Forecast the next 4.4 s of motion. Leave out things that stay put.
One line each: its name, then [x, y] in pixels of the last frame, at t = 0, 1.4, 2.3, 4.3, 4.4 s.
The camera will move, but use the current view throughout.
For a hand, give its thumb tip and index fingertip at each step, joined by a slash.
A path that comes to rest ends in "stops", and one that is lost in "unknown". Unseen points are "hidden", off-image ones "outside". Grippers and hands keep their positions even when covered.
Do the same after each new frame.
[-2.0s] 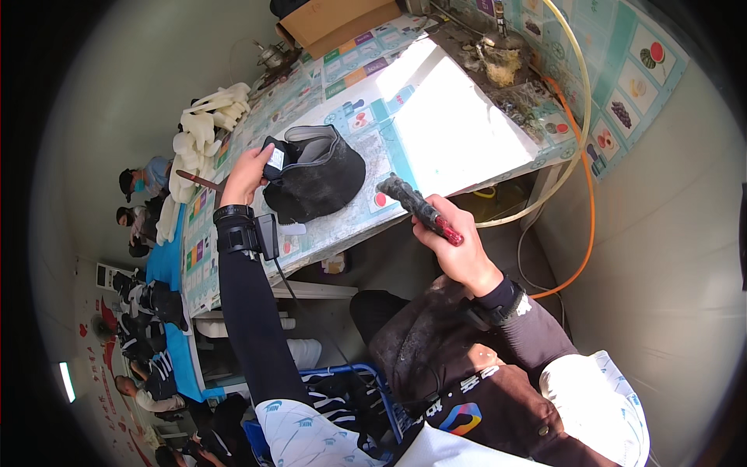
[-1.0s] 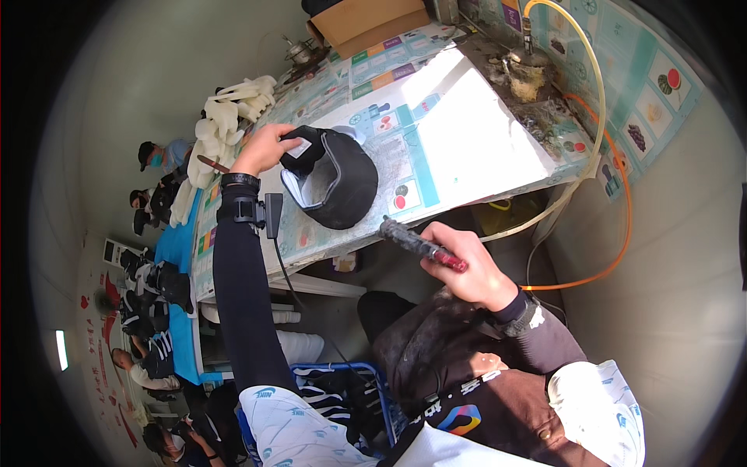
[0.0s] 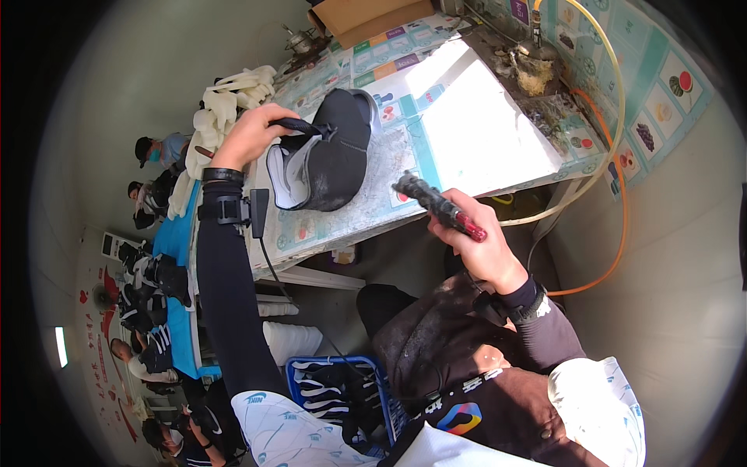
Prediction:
black shoe upper with gray lining: [326, 152] [289, 198] [234, 357] [174, 331] [174, 331]
glue spray gun with red knobs: [439, 205] [461, 116] [471, 111] stops
left hand: [284, 129]/[292, 118] [240, 162]/[235, 169] [209, 365]/[213, 362] [330, 339]/[348, 325] [330, 338]/[348, 325]
right hand: [435, 233]/[435, 218] [461, 141]/[456, 128] [389, 220]/[376, 211] [327, 368]/[339, 362] [329, 369]/[339, 363]

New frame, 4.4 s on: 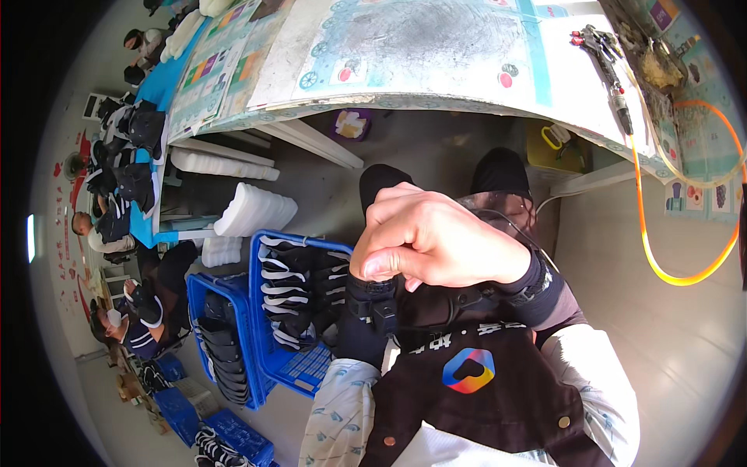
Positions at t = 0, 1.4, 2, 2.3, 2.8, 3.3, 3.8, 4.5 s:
black shoe upper with gray lining: hidden [351, 331] [352, 332] [327, 309] [241, 238] [351, 133] [425, 224] [447, 252]
left hand: [371, 225]/[402, 212] [313, 341]/[327, 348] [344, 335]/[344, 333] [306, 315]/[305, 313] [247, 298]/[240, 279] [321, 228]/[262, 191] [348, 196]/[350, 146] [385, 218]/[388, 209]
right hand: [366, 276]/[379, 267] [482, 144]/[469, 135] [409, 177]/[403, 171] [390, 186]/[384, 182] [363, 264]/[341, 207] [426, 141]/[392, 112] [500, 222]/[523, 197] [490, 206]/[499, 204]

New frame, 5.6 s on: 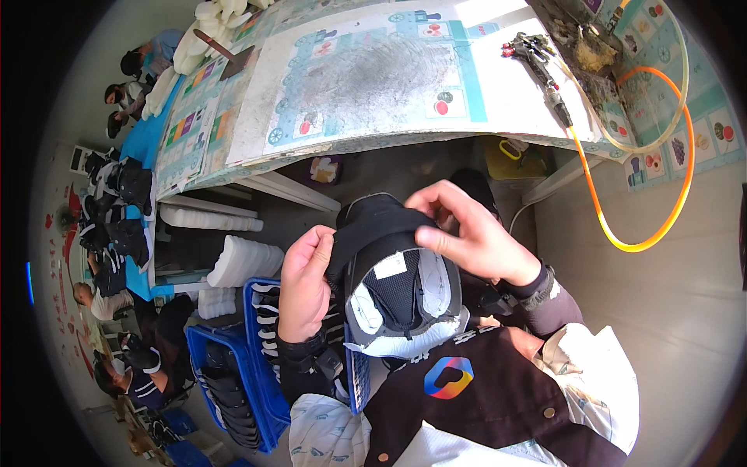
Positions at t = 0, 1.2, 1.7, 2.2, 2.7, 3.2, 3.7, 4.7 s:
glue spray gun with red knobs: [536, 61] [536, 61] [536, 61] [526, 44] [483, 52] [473, 72] [497, 69] [498, 74]
black shoe upper with gray lining: [397, 278] [358, 55] [364, 62] [404, 33] [385, 50] stops
left hand: [328, 233]/[342, 233] [274, 57]/[293, 46] [333, 36]/[336, 33] [350, 10]/[343, 4] [353, 27]/[360, 31] [346, 30]/[357, 32] [342, 30]/[352, 34] [339, 34]/[346, 35]
right hand: [417, 224]/[419, 214] [406, 122]/[400, 127] [484, 60]/[506, 63] [523, 49]/[525, 47] [499, 76]/[492, 71] [490, 85]/[483, 80] [510, 85]/[503, 81] [515, 94]/[507, 86]

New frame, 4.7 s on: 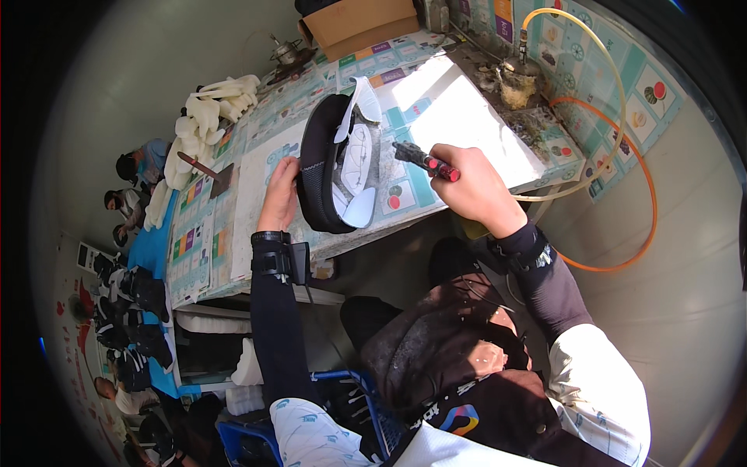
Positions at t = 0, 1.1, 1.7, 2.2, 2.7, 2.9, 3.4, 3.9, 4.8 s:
glue spray gun with red knobs: [425, 161] [421, 170] [414, 200] [438, 182] [451, 180] [425, 176] [401, 178] [402, 188] [390, 211]
black shoe upper with gray lining: [338, 161] [334, 152] [323, 168] [328, 189] [330, 193] [330, 186] [327, 200] [331, 205] [329, 209]
left hand: [298, 155]/[304, 154] [287, 152]/[298, 138] [277, 155]/[289, 150] [294, 138]/[289, 151] [297, 129]/[299, 137] [296, 135]/[299, 143] [291, 158]/[294, 161] [290, 163]/[292, 167] [287, 169]/[289, 172]
right hand: [443, 174]/[437, 167] [414, 194]/[416, 186] [423, 209]/[419, 207] [436, 197]/[430, 186] [434, 197]/[426, 189] [419, 187]/[415, 181] [409, 186]/[402, 185] [413, 196]/[407, 189] [400, 225]/[398, 222]

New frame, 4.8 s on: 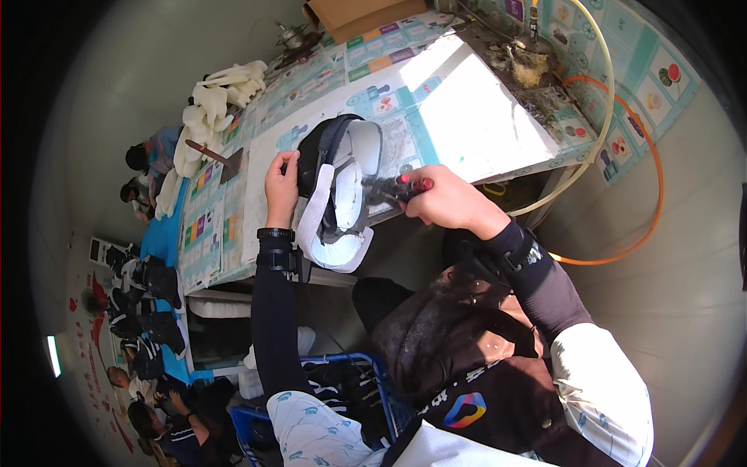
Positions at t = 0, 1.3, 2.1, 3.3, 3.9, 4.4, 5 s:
glue spray gun with red knobs: [396, 188] [439, 165] [510, 149] [406, 176] [410, 176] [439, 148] [441, 154]
black shoe upper with gray lining: [338, 190] [337, 187] [350, 143] [336, 131] [327, 134] [313, 90] [344, 113]
left hand: [295, 151]/[297, 154] [278, 151]/[289, 164] [295, 127]/[286, 125] [364, 99]/[357, 97] [363, 101]/[355, 97] [308, 75]/[296, 70] [392, 95]/[383, 91]
right hand: [410, 205]/[408, 202] [448, 184]/[441, 175] [506, 172]/[502, 161] [427, 187]/[424, 172] [429, 190]/[430, 177] [447, 168]/[443, 151] [462, 163]/[452, 155]

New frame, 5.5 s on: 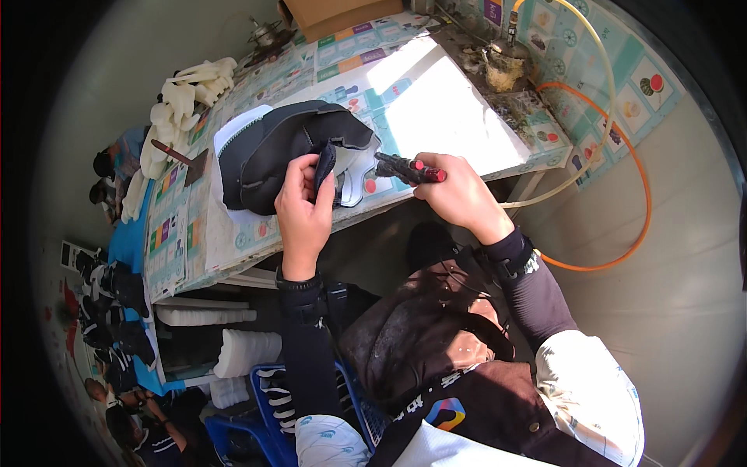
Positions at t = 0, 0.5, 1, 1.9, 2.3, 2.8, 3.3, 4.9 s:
glue spray gun with red knobs: [409, 169] [411, 171] [398, 186] [403, 191] [429, 124] [459, 128] [459, 128] [444, 118]
black shoe upper with gray lining: [294, 158] [292, 162] [292, 184] [293, 182] [275, 172] [283, 197] [278, 233] [301, 157]
left hand: [329, 172]/[319, 157] [330, 178]/[318, 164] [332, 216]/[317, 198] [333, 216]/[317, 196] [265, 175]/[255, 173] [213, 244]/[207, 220] [213, 281]/[207, 257] [244, 133]/[257, 140]
right hand: [432, 177]/[421, 170] [428, 184]/[423, 174] [419, 196]/[413, 192] [419, 204]/[415, 194] [440, 140]/[440, 124] [337, 141]/[340, 141] [327, 177]/[334, 160] [443, 129]/[446, 128]

